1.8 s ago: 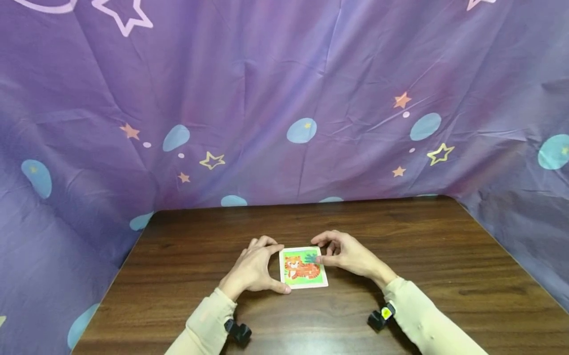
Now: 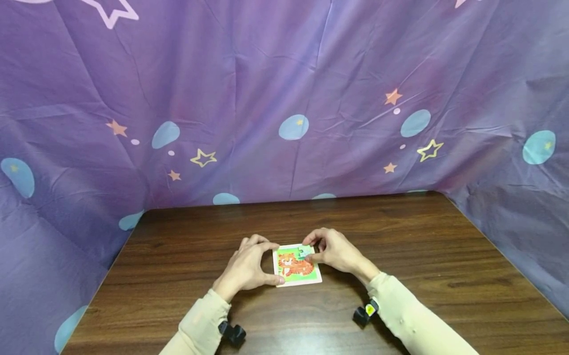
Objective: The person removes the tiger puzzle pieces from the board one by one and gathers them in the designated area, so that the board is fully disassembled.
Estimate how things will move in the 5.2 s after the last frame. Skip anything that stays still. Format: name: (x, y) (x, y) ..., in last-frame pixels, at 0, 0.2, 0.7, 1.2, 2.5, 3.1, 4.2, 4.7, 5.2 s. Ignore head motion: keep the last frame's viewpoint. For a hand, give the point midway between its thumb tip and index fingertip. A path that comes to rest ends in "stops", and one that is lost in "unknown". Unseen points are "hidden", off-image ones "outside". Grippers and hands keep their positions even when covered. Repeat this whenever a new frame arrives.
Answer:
green and blue leaf puzzle piece: (306, 252) (306, 252) (306, 252) (305, 252) (348, 223) (371, 228) (380, 245) stops
right hand: (312, 251) (313, 251) (313, 250) (315, 249) (355, 222) (378, 225) (386, 241) stops

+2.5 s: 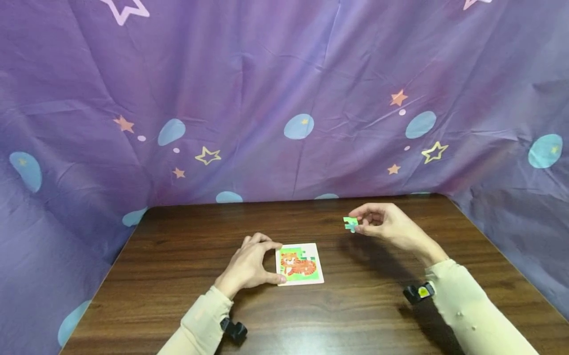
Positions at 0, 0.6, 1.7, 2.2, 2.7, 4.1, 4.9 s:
green and blue leaf puzzle piece: (351, 224) (374, 229) (383, 246) stops
right hand: (359, 223) (381, 226) (388, 243) (389, 244) (388, 242) (365, 221) (328, 241)

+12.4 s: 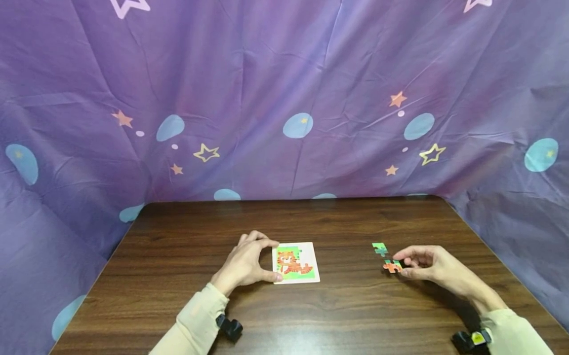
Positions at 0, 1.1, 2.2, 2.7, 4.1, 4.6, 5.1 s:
right hand: (404, 262) (397, 266) (390, 246) (350, 239) (318, 265) (316, 267) (316, 269)

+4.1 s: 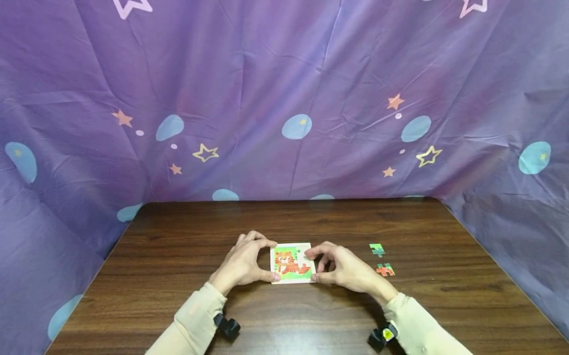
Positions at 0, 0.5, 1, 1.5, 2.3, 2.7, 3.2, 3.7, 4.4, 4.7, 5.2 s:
orange and green corner puzzle piece: (305, 273) (304, 272) (304, 272) (304, 272) (305, 272) (307, 270) (306, 270) (308, 269) (311, 259) (327, 249) (372, 241)
right hand: (316, 265) (314, 267) (314, 270) (314, 270) (314, 270) (314, 269) (313, 270) (315, 270) (321, 258) (335, 248) (379, 239)

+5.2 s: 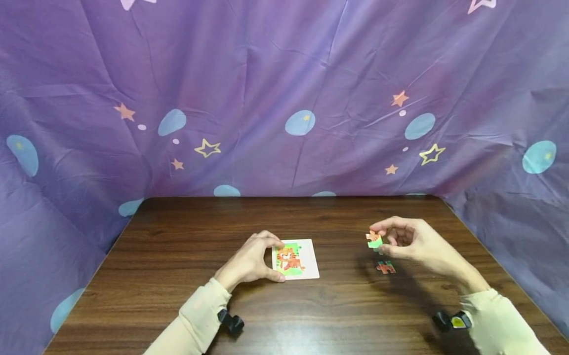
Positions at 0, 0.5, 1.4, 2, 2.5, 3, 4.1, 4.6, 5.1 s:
orange and green corner puzzle piece: (374, 239) (395, 265) (396, 286) stops
right hand: (381, 237) (401, 262) (402, 283) (402, 283) (402, 280) (405, 245) (345, 211) (319, 218) (308, 229)

